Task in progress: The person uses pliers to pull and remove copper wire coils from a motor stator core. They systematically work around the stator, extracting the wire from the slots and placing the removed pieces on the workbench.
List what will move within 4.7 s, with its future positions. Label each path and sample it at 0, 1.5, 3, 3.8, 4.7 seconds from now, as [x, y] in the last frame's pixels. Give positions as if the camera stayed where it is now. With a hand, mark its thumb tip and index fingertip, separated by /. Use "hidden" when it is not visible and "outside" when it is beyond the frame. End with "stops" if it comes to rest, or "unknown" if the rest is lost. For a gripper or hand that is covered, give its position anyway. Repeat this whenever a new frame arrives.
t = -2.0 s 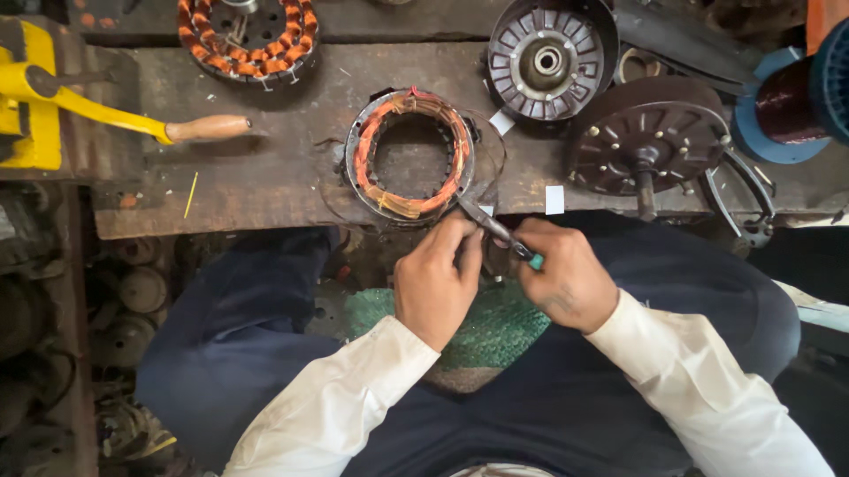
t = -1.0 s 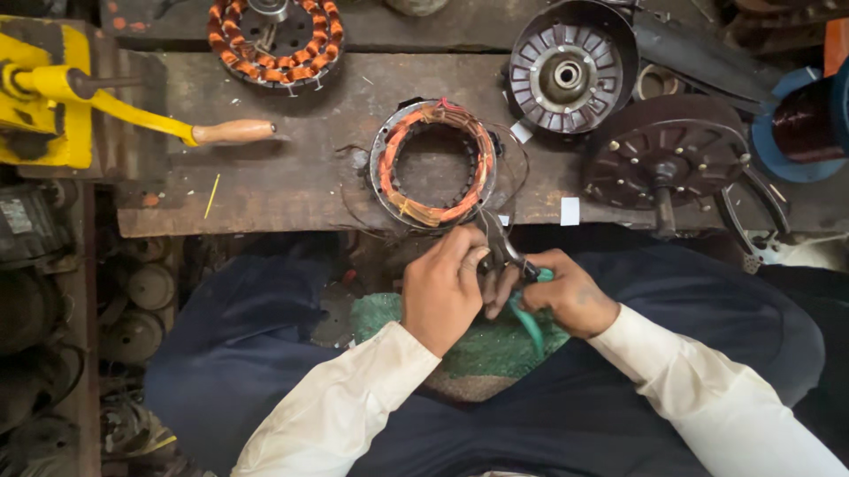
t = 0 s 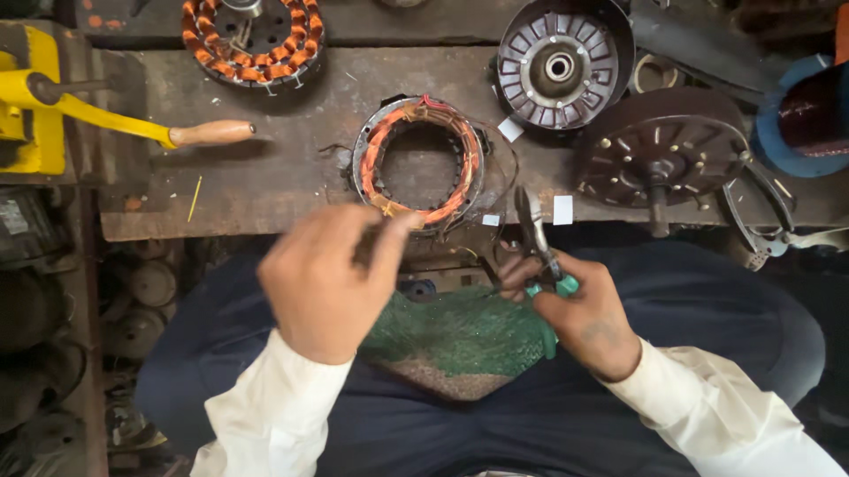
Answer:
green-handled cutting pliers: [541, 252] [574, 241] [554, 243] [558, 235] [577, 226]
left hand: [411, 220]/[380, 227] [437, 241]/[421, 244] [392, 238]/[397, 231] [399, 157]/[351, 138] [462, 127]/[455, 130]
right hand: [541, 303]/[513, 283] [559, 306]/[533, 275] [543, 299]/[519, 273] [539, 286]/[512, 257] [555, 265]/[531, 251]

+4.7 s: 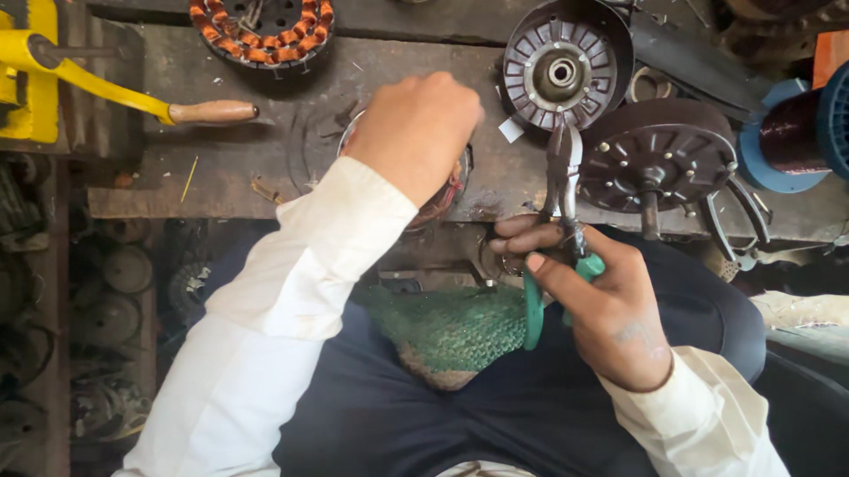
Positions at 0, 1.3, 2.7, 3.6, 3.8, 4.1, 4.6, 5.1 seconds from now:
green-handled cutting pliers: [562, 225] [648, 221] [566, 216] [656, 196] [645, 191] [671, 146] [500, 149] [489, 170]
left hand: [455, 125]/[448, 128] [489, 162]/[469, 143] [424, 85]/[426, 104] [505, 249]/[520, 269] [476, 220]/[493, 277] [508, 176]/[535, 222] [408, 146]/[420, 218] [393, 98]/[439, 127]
right hand: [540, 262]/[517, 248] [584, 257]/[568, 233] [552, 254]/[531, 240] [600, 247]/[608, 230] [649, 207]/[621, 169] [761, 150]/[670, 120] [488, 173]/[486, 164] [490, 207]/[490, 189]

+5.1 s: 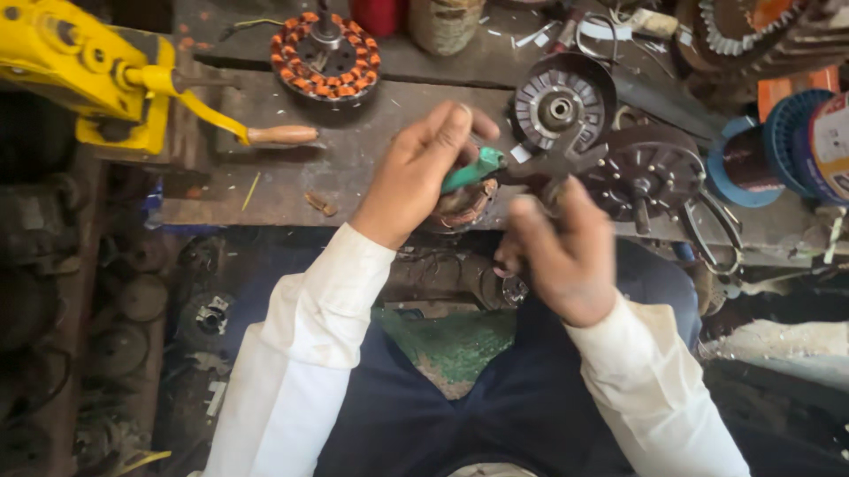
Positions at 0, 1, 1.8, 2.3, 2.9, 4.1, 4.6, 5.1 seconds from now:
green-handled cutting pliers: [531, 172] [685, 214] [595, 248] [489, 320] [507, 286] [551, 228] [550, 218] [525, 226]
ring-shaped stator with copper windings: [451, 188] [446, 175] [444, 175] [447, 168] [448, 170] stops
left hand: [461, 114]/[489, 139] [472, 184]/[474, 159] [487, 194]/[474, 192] [487, 187]/[476, 186] [479, 190]/[473, 187] [475, 195]/[473, 189] [477, 194]/[473, 189] [472, 177]/[466, 173]
right hand: [530, 202]/[528, 189] [732, 236]/[687, 218] [633, 230]/[576, 266] [480, 335]/[468, 333] [502, 328]/[491, 299] [553, 246]/[554, 224] [555, 239]/[555, 217] [548, 255]/[543, 233]

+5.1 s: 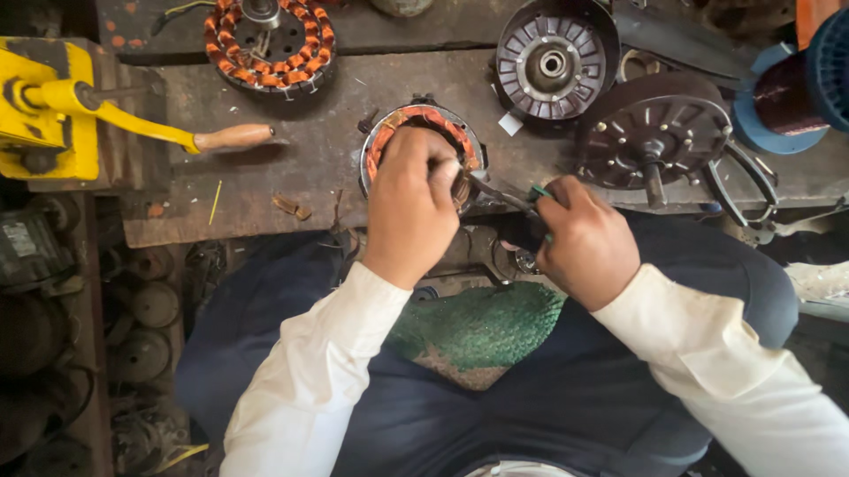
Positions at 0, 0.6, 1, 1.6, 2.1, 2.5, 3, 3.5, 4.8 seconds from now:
green-handled cutting pliers: [521, 205] [538, 207] [544, 203] [536, 211] [534, 223] [554, 224] [558, 219] [562, 206] [539, 256]
ring-shaped stator with copper windings: [423, 162] [422, 160] [422, 160] [420, 168] [423, 165] [443, 164] [460, 162] [459, 156] [447, 167]
left hand: [450, 161]/[441, 157] [432, 178]/[431, 161] [453, 196]/[430, 168] [397, 140]/[387, 123] [412, 148]/[389, 130] [444, 150]/[421, 120] [475, 159]/[456, 116] [475, 147]/[454, 109] [448, 135]/[426, 114]
right hand: [552, 236]/[543, 212] [565, 240]/[545, 200] [571, 242]/[550, 201] [562, 254]/[547, 213] [561, 268]/[549, 221] [573, 259]/[564, 220] [568, 236]/[578, 222] [563, 229]/[591, 202] [541, 294]/[522, 260]

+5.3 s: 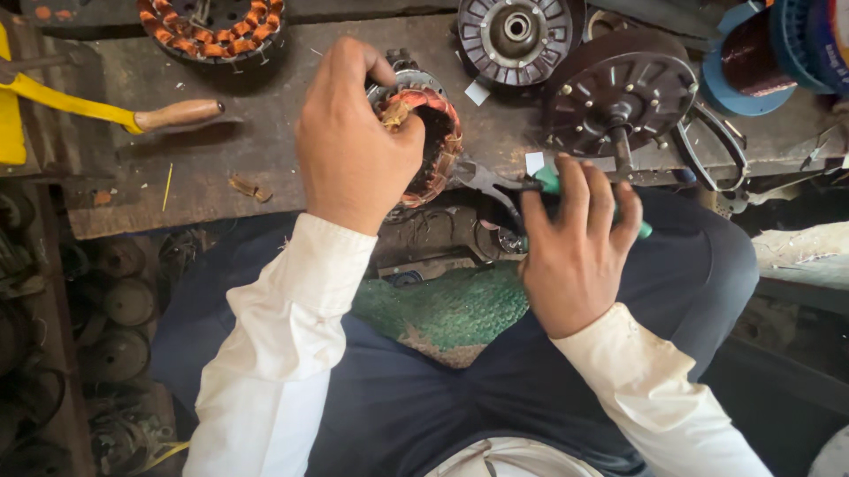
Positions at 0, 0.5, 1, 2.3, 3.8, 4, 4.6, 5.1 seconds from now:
green-handled cutting pliers: [528, 195] [532, 181] [529, 174] [509, 207] [500, 150] [499, 148] [485, 192] [490, 223]
ring-shaped stator with copper windings: [409, 136] [417, 134] [422, 126] [395, 121] [377, 123] [374, 123] [378, 121] [382, 119]
left hand: [401, 105]/[375, 77] [433, 120]/[408, 84] [444, 116]/[418, 79] [378, 86]/[350, 58] [387, 91]/[354, 56] stops
right hand: [543, 231]/[533, 196] [539, 205]/[551, 181] [537, 197]/[559, 180] [529, 243]/[512, 207] [507, 174]/[518, 152] [510, 166]/[525, 142] [498, 215]/[480, 209] [483, 243]/[476, 243]

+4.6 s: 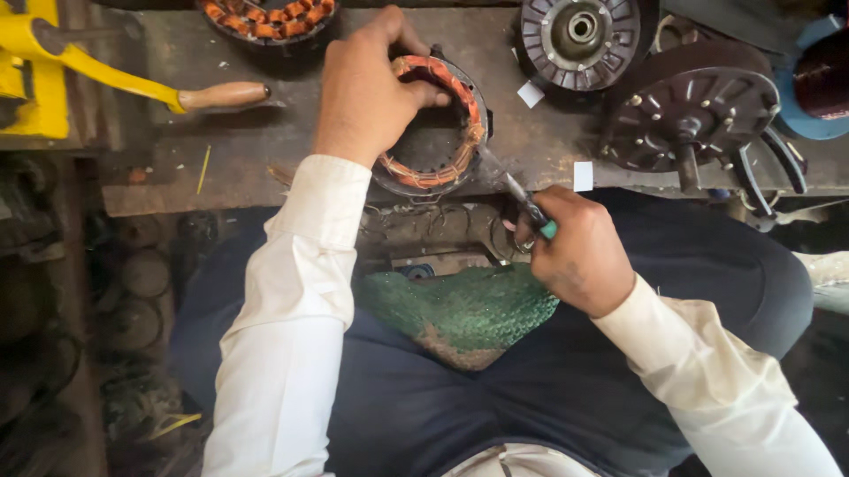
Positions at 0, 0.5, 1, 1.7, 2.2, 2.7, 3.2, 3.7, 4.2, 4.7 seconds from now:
green-handled cutting pliers: [531, 209] [531, 240] [553, 209] [541, 216] [538, 214] [538, 203] [548, 190] [553, 185] [541, 178] [527, 216]
ring-shaped stator with copper windings: [428, 126] [432, 124] [418, 117] [426, 114] [437, 118] [438, 116] [437, 116] [427, 119] [412, 121] [412, 123]
left hand: [442, 95]/[413, 55] [442, 89]/[411, 52] [427, 82]/[400, 47] [472, 138]/[496, 115] [461, 143]/[483, 134] [453, 145]/[470, 143] [461, 137]/[473, 119] [448, 140]/[457, 122] [436, 142]/[432, 119] [450, 133]/[446, 111]
right hand: [542, 234]/[524, 226] [520, 260]/[515, 260] [565, 249]/[549, 214] [555, 251]/[545, 218] [548, 257]/[540, 206] [547, 248]/[545, 199] [553, 214]/[557, 188] [543, 210]/[577, 173] [558, 204]/[579, 184] [536, 242]/[524, 227]

